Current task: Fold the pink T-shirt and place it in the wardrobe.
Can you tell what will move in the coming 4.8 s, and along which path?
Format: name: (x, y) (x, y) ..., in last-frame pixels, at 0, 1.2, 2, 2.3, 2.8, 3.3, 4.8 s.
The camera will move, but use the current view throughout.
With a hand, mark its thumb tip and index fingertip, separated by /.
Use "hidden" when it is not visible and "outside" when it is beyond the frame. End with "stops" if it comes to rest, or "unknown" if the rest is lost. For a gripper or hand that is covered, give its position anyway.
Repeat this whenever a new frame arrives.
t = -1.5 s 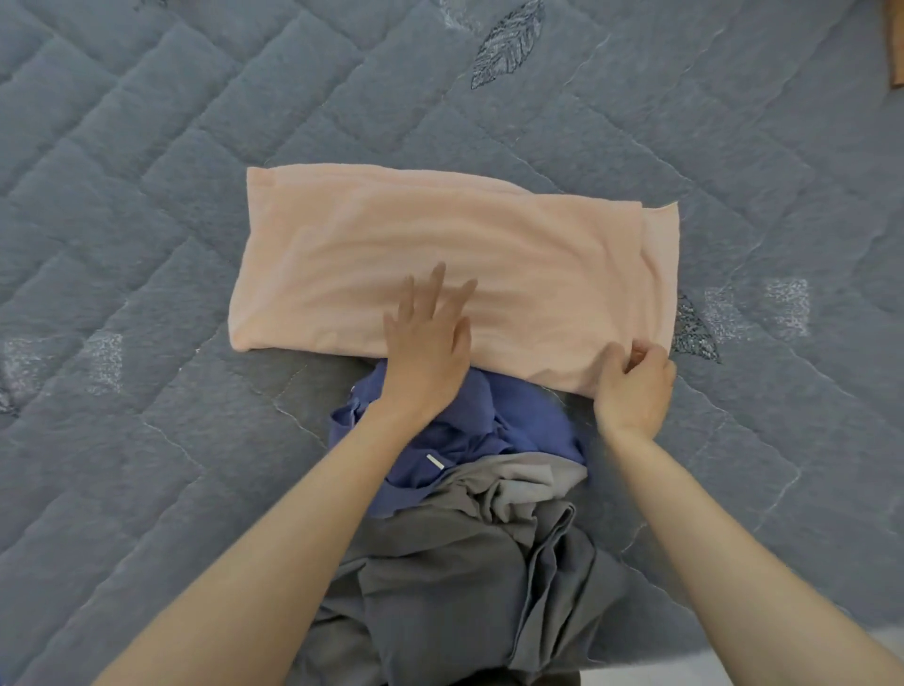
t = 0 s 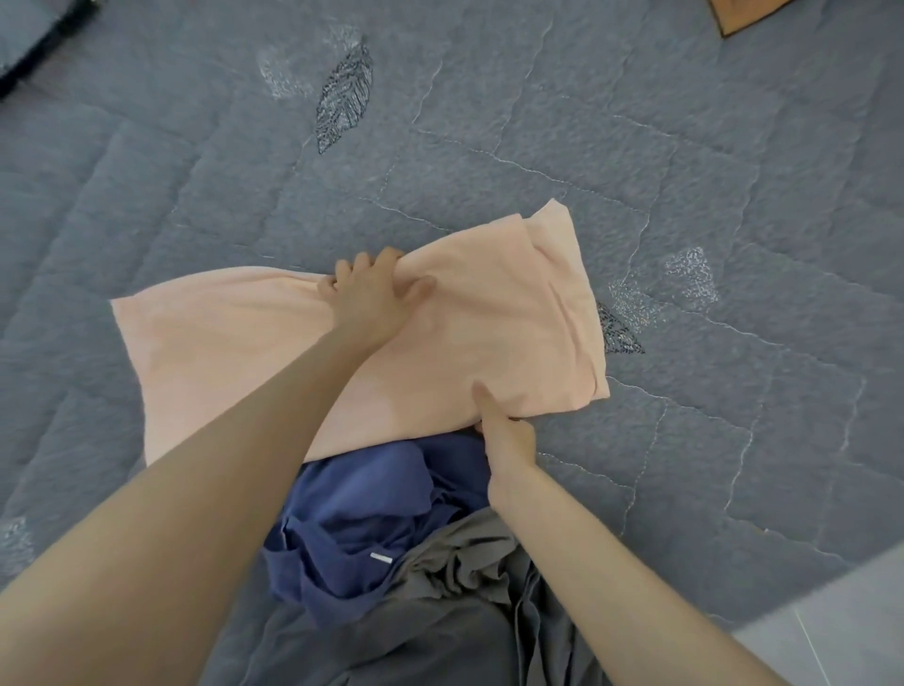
pink T-shirt: (395, 347) outside outside outside outside (901, 416) outside
left hand: (428, 275)/(399, 265) outside outside outside outside (882, 418)/(885, 370) outside
right hand: (468, 384)/(470, 410) outside outside outside outside outside outside

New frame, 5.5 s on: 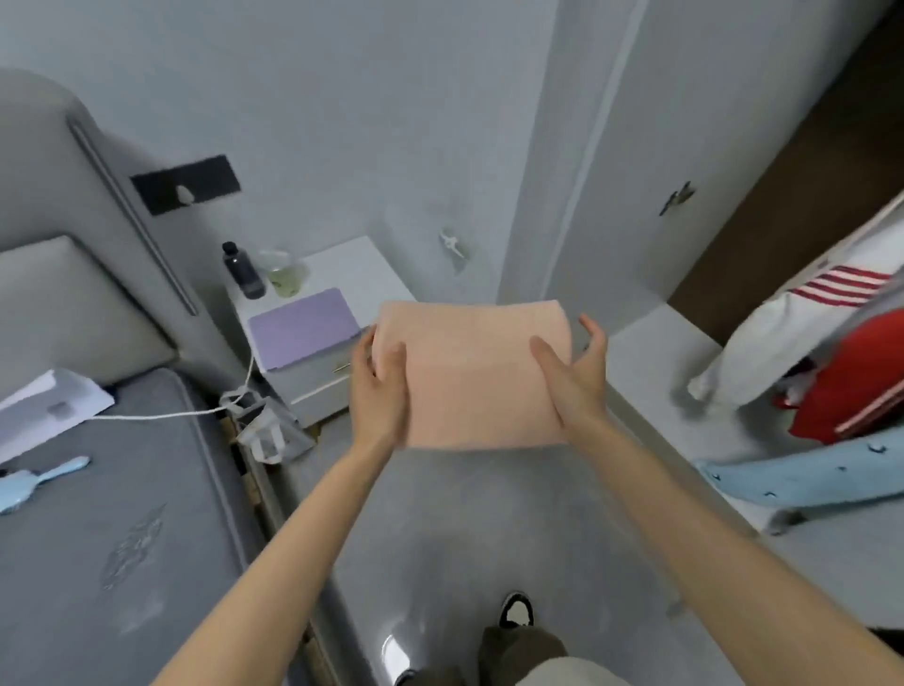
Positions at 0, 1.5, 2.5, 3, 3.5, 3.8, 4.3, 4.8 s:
pink T-shirt: (475, 375) outside outside outside outside outside outside hidden
left hand: (397, 343)/(376, 325) outside outside outside outside outside outside unknown
right hand: (534, 340)/(577, 315) outside outside outside outside outside outside unknown

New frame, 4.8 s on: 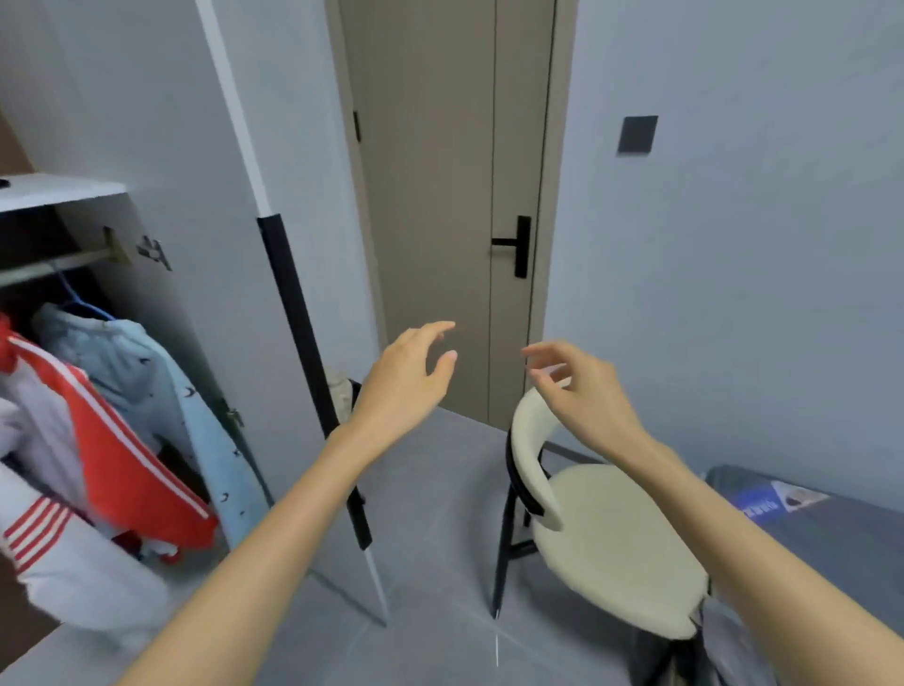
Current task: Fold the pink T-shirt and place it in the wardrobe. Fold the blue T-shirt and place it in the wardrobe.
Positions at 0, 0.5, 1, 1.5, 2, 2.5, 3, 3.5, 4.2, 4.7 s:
blue T-shirt with leaf embroidery: hidden outside outside outside outside outside (852, 528) (666, 580) outside outside
left hand: (452, 346)/(454, 317) (690, 456)/(693, 432) (795, 608)/(806, 598) outside outside outside (829, 471)/(855, 472) (686, 495)/(704, 502) outside outside
right hand: (535, 370)/(519, 353) (794, 527)/(780, 507) outside outside outside outside outside/(900, 519) (747, 596)/(752, 588) outside unknown

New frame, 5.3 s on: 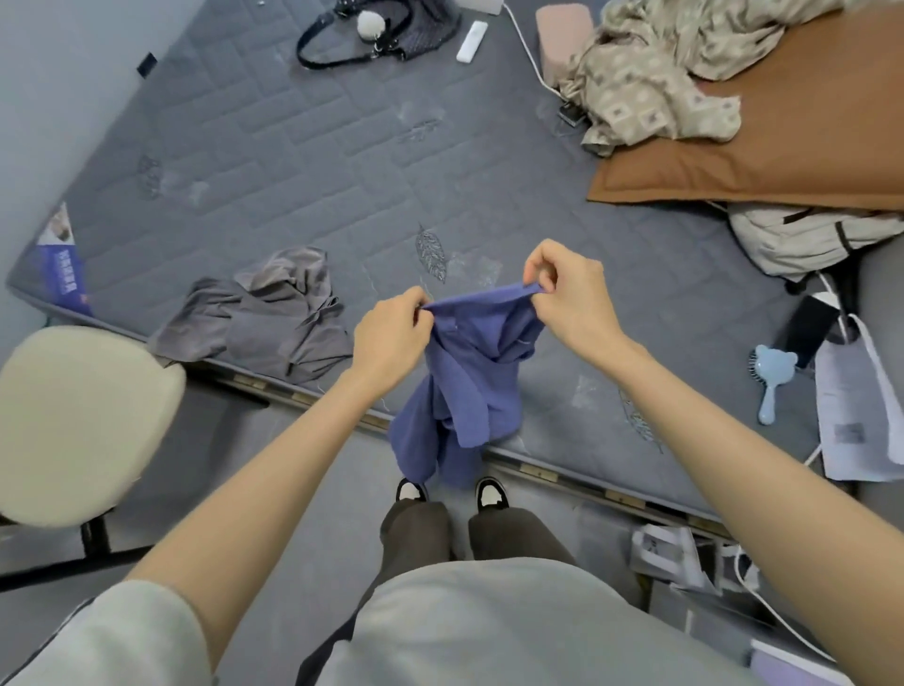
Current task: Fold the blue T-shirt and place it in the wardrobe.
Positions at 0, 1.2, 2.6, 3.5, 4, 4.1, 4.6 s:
blue T-shirt with leaf embroidery: (463, 379) (467, 388) (381, 528) (506, 305) (496, 315) (492, 317) (476, 308)
left hand: (417, 307)/(421, 310) (377, 313)/(356, 330) (280, 397)/(275, 408) (440, 203)/(423, 223) (454, 212)/(446, 226) (451, 217)/(447, 225) (409, 273)/(401, 278)
right hand: (559, 301)/(534, 286) (533, 326)/(563, 328) (591, 483)/(582, 476) (616, 233)/(616, 257) (586, 238)/(590, 242) (572, 247)/(578, 238) (453, 234)/(453, 225)

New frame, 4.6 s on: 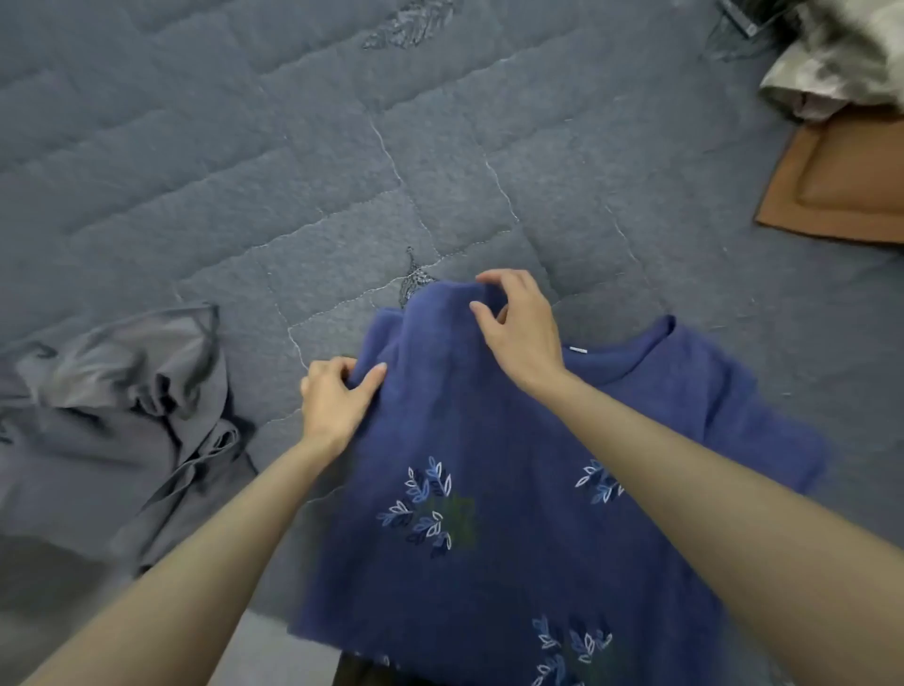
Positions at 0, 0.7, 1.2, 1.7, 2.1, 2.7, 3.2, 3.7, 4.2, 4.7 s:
blue T-shirt with leaf embroidery: (523, 502) (476, 503) (441, 504) (461, 507) (445, 518) (516, 538) (534, 513) (585, 523) (622, 556) (553, 545)
left hand: (383, 368)/(366, 382) (340, 450)/(329, 431) (279, 407)/(269, 413) (306, 438)/(301, 430) (286, 438)/(266, 433) (459, 522)/(475, 484) (679, 532)/(695, 489) (794, 465)/(811, 427) (843, 470)/(844, 470) (573, 434)/(595, 416)
right hand: (479, 302)/(480, 277) (358, 362)/(341, 349) (354, 308)/(328, 299) (373, 311)/(377, 329) (335, 303)/(314, 292) (578, 422)/(567, 399) (772, 514)/(795, 511) (769, 563)/(778, 567) (779, 582)/(798, 589) (652, 544)/(639, 531)

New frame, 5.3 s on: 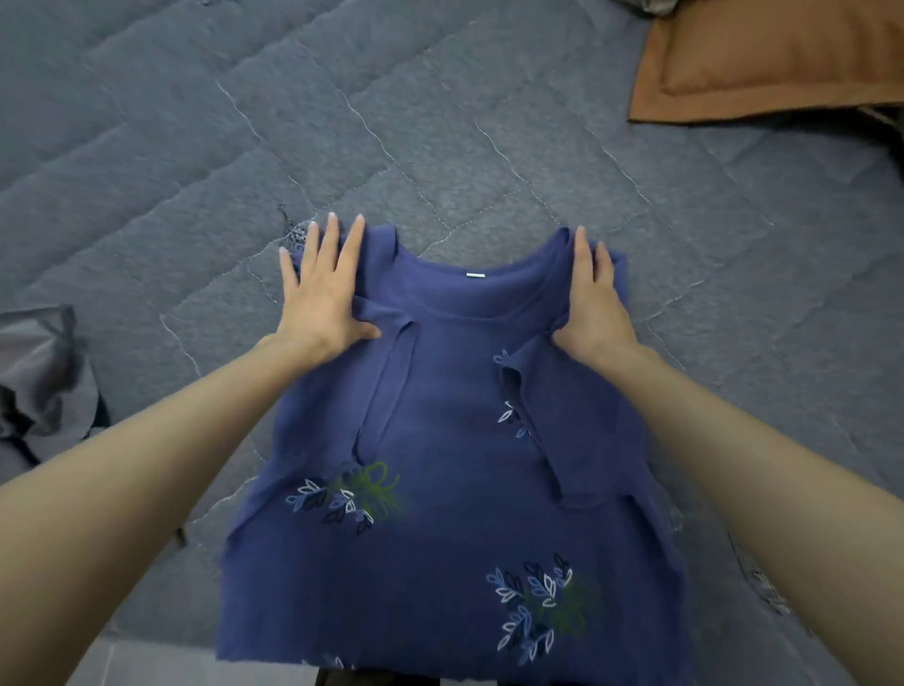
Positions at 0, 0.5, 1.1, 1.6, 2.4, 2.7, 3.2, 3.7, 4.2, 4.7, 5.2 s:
blue T-shirt with leaf embroidery: (459, 460) (455, 482) (462, 555) (461, 557) (468, 512) (480, 401) (477, 449) (474, 485) (476, 489) (481, 477) (491, 484)
left hand: (379, 333)/(353, 217) (353, 315)/(351, 310) (318, 551)/(370, 504) (362, 452)/(368, 408) (346, 313)/(340, 299) (316, 214)/(341, 183) (291, 420)/(318, 380) (298, 561)/(341, 489) (376, 565)/(378, 469) (485, 418)/(478, 358) (500, 418)/(471, 428)
right hand: (562, 333)/(582, 229) (572, 326)/(579, 321) (607, 552)/(601, 521) (582, 485)/(583, 427) (640, 350)/(636, 348) (672, 249)/(668, 232) (634, 448)/(639, 439) (641, 576)/(643, 565) (636, 589)/(640, 578) (532, 596)/(521, 590) (491, 549)/(499, 544)

